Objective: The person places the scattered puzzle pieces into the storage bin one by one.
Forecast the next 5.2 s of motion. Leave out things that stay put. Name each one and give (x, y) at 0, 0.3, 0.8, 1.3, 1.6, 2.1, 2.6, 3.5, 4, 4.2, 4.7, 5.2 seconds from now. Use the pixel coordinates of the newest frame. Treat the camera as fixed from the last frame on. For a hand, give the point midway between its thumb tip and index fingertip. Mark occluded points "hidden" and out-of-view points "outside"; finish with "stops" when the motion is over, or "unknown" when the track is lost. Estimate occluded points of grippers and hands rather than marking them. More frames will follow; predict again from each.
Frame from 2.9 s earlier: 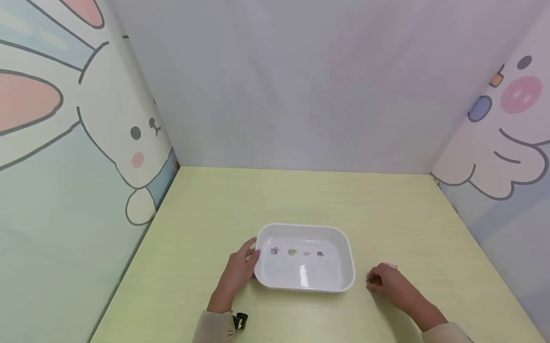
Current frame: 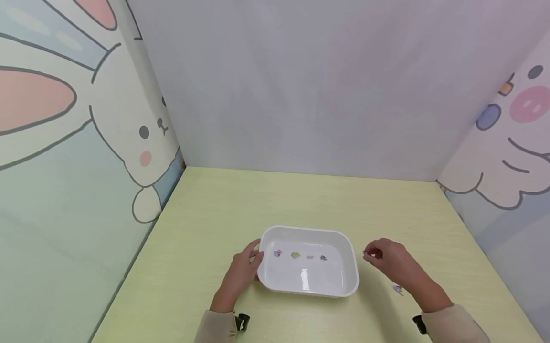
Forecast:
small multicolored puzzle piece: (365, 252) (356, 251) (342, 247) (323, 248) (312, 249) (293, 252) (282, 258) hidden hidden hidden hidden hidden
right hand: (368, 261) (359, 258) (343, 256) (324, 255) (314, 257) (295, 260) (283, 266) (278, 277) stops

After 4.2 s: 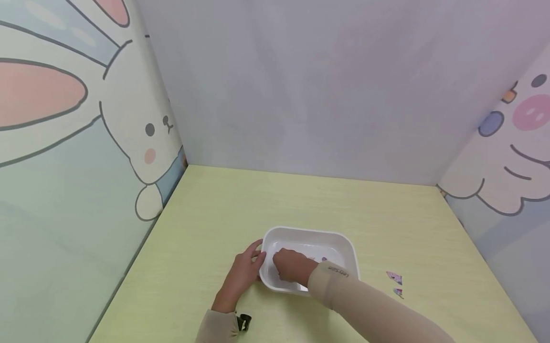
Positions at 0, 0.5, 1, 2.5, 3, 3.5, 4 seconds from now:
right hand: (281, 278) (280, 277) (280, 278) (284, 266) (291, 258) (308, 251) (334, 242)

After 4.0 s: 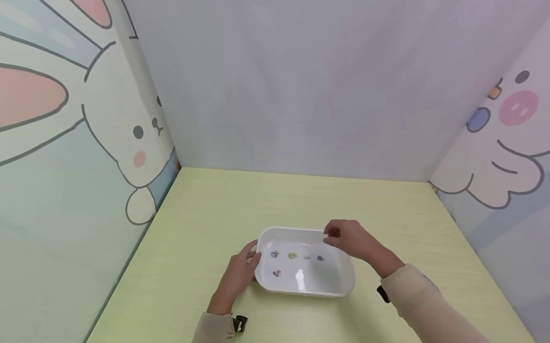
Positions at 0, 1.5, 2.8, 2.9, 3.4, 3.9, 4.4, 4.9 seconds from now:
right hand: (327, 241) (389, 257) (391, 276) (390, 276) (390, 276) (391, 274) (390, 272) (390, 270)

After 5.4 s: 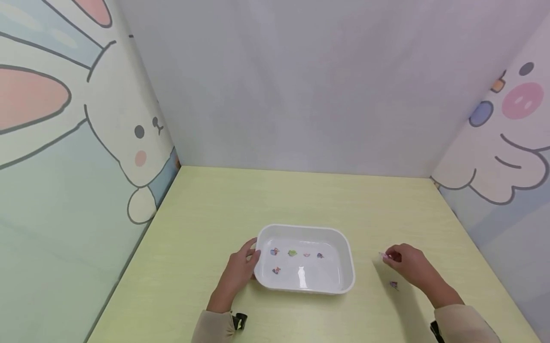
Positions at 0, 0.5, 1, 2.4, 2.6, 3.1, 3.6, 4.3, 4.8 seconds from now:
larger pink puzzle piece: (385, 255) (378, 250) (371, 248) (332, 246) (325, 249) (308, 254) (298, 258) (291, 265) hidden
right hand: (388, 263) (380, 258) (372, 256) (334, 255) (327, 257) (311, 260) (298, 264) (293, 273) (293, 276)

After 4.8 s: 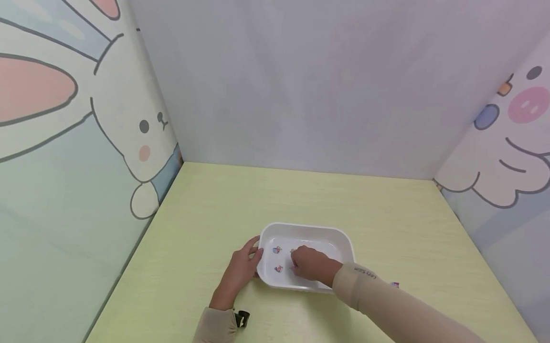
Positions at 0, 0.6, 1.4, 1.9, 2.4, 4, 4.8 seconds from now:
right hand: (296, 274) (295, 272) (296, 272) (295, 271) (295, 263) (314, 241) (350, 242)

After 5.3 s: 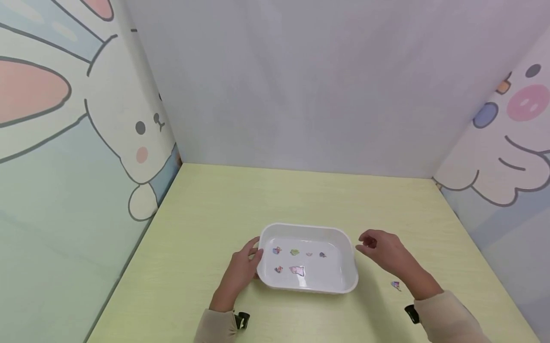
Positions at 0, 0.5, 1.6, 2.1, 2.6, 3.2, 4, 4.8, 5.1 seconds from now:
small purple triangular puzzle piece: (396, 285) (396, 285) (396, 285) (396, 284) (396, 283) (396, 284) (393, 278) (383, 268) (380, 266)
right hand: (361, 251) (378, 262) (400, 282) (399, 288) (399, 289) (400, 290) (397, 283) (386, 274) (383, 272)

